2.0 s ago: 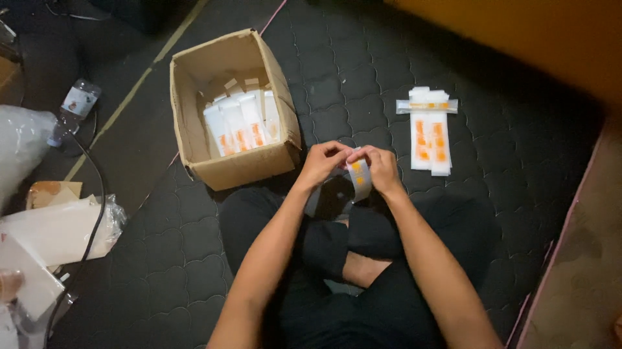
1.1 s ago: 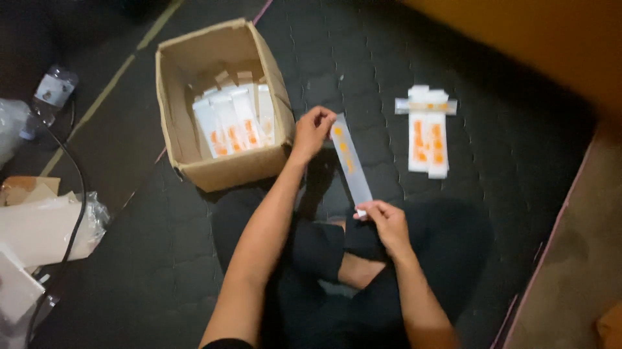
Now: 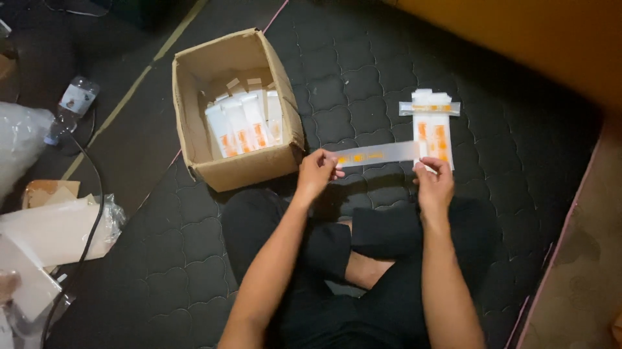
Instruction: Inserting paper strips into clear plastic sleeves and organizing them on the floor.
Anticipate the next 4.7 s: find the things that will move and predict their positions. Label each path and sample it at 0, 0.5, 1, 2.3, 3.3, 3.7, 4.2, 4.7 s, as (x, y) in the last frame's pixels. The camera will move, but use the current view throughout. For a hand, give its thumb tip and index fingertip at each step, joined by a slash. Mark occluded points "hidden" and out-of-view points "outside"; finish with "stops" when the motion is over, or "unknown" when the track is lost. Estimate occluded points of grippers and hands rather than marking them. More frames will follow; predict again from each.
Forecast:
clear plastic sleeve with orange print: (375, 154) (370, 159) (377, 158) (361, 168) (353, 167) (352, 169) (366, 172) (358, 167)
left hand: (339, 160)/(341, 159) (337, 169)/(339, 167) (337, 169)/(339, 167) (369, 139)/(369, 148) (348, 126)/(352, 135) (348, 128)/(349, 140) (354, 172)/(350, 173) (360, 139)/(361, 143)
right hand: (418, 165)/(424, 160) (350, 168)/(344, 155) (413, 153)/(405, 144) (365, 159)/(354, 155) (363, 209)/(352, 205) (356, 220)/(350, 206) (380, 147)/(378, 148) (357, 152)/(356, 157)

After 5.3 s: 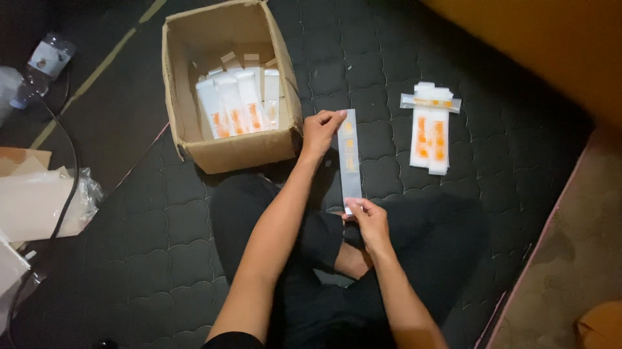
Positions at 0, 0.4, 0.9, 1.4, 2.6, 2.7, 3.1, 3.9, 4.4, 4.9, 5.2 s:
clear plastic sleeve with orange print: (349, 162) (349, 161) (378, 161) (379, 150) (372, 152) (371, 152) (367, 164) (348, 155) (346, 156) (348, 155) (353, 152)
left hand: (346, 113)/(347, 117) (345, 114)/(345, 118) (339, 126)/(341, 127) (344, 154)/(342, 153) (328, 158)/(329, 157) (328, 158)/(328, 158) (345, 179)/(349, 163) (343, 111)/(345, 119) (342, 112)/(344, 123) (344, 113)/(346, 119) (338, 114)/(337, 119)
right hand: (349, 205)/(346, 199) (348, 205)/(345, 199) (404, 192)/(403, 195) (351, 155)/(345, 157) (408, 143)/(397, 143) (407, 143)/(398, 142) (375, 140)/(368, 141) (356, 195)/(347, 199) (352, 198)/(343, 199) (352, 198)/(344, 199) (371, 190)/(364, 193)

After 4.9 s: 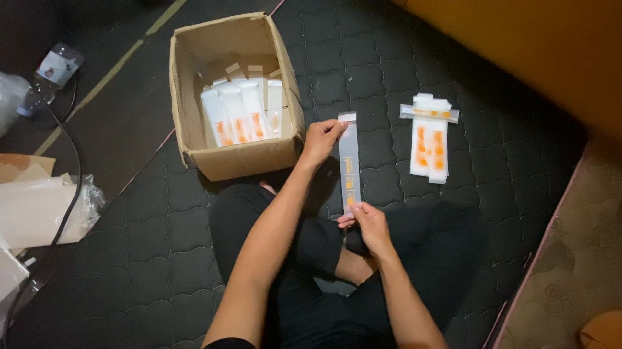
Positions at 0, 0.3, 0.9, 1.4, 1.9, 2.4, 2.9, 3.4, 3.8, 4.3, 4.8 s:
clear plastic sleeve with orange print: (350, 165) (355, 162) (370, 169) (371, 157) (369, 158) (366, 157) (376, 180) (370, 164) (357, 161) (351, 167) (351, 169)
left hand: (346, 124)/(348, 129) (340, 124)/(340, 130) (343, 167)/(340, 169) (333, 161)/(331, 162) (329, 161)/(327, 162) (326, 161)/(325, 158) (347, 189)/(346, 176) (367, 137)/(371, 139) (356, 114)/(359, 117) (349, 116)/(352, 118) (347, 116)/(351, 119)
right hand: (354, 206)/(346, 208) (373, 199)/(366, 202) (355, 166)/(347, 180) (414, 153)/(409, 160) (414, 153)/(406, 163) (409, 155)/(403, 166) (421, 144)/(402, 157) (381, 145)/(364, 145) (365, 165)/(350, 164) (363, 209)/(348, 208) (362, 209)/(347, 209)

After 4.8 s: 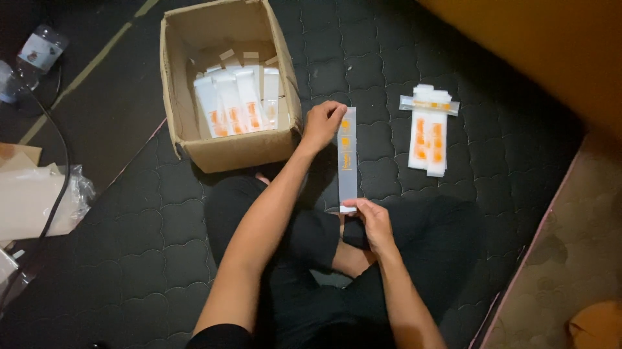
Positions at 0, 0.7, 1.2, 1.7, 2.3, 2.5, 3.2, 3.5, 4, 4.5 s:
clear plastic sleeve with orange print: (347, 160) (379, 152) (376, 161) (358, 149) (348, 142) (345, 145) (342, 154) (345, 152) (341, 155) (346, 171)
left hand: (344, 106)/(348, 109) (337, 128)/(340, 131) (345, 198)/(343, 184) (363, 124)/(381, 126) (338, 105)/(354, 104) (337, 108)/(351, 106) (336, 116)/(348, 114) (342, 121)/(351, 119) (338, 131)/(341, 128) (343, 148)/(344, 143)
right hand: (357, 201)/(343, 201) (390, 184)/(401, 180) (402, 132)/(402, 123) (355, 149)/(353, 144) (354, 177)/(348, 173) (351, 188)/(344, 184) (348, 194)/(339, 191) (348, 193)/(342, 189) (418, 140)/(423, 125) (423, 120)/(420, 106)

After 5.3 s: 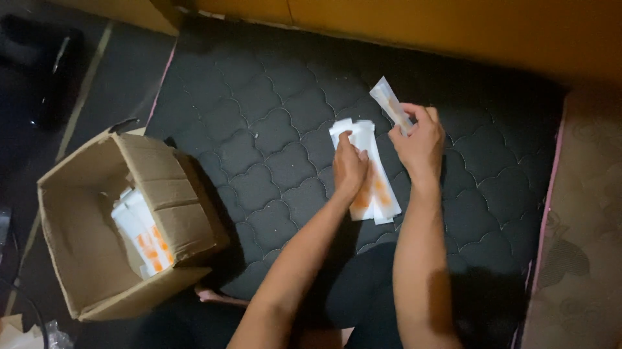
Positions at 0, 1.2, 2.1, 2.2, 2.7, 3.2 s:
clear plastic sleeve with orange print: (376, 173) (365, 191) stops
narrow wrapped bundle of sleeves: (394, 108) (358, 141) (346, 154) stops
clear plastic sleeve with orange print: hidden hidden (184, 213) (185, 213) (168, 190) (142, 246)
left hand: (362, 153)/(349, 133) (284, 230)/(283, 219) (166, 218)/(164, 212) (169, 223)/(168, 216) (126, 216)/(126, 210) (110, 226)/(117, 219)
right hand: (398, 129)/(404, 108) (362, 149)/(358, 127) (184, 217)/(191, 206) (179, 214)/(190, 200) (167, 194)/(172, 191) (144, 238)/(138, 245)

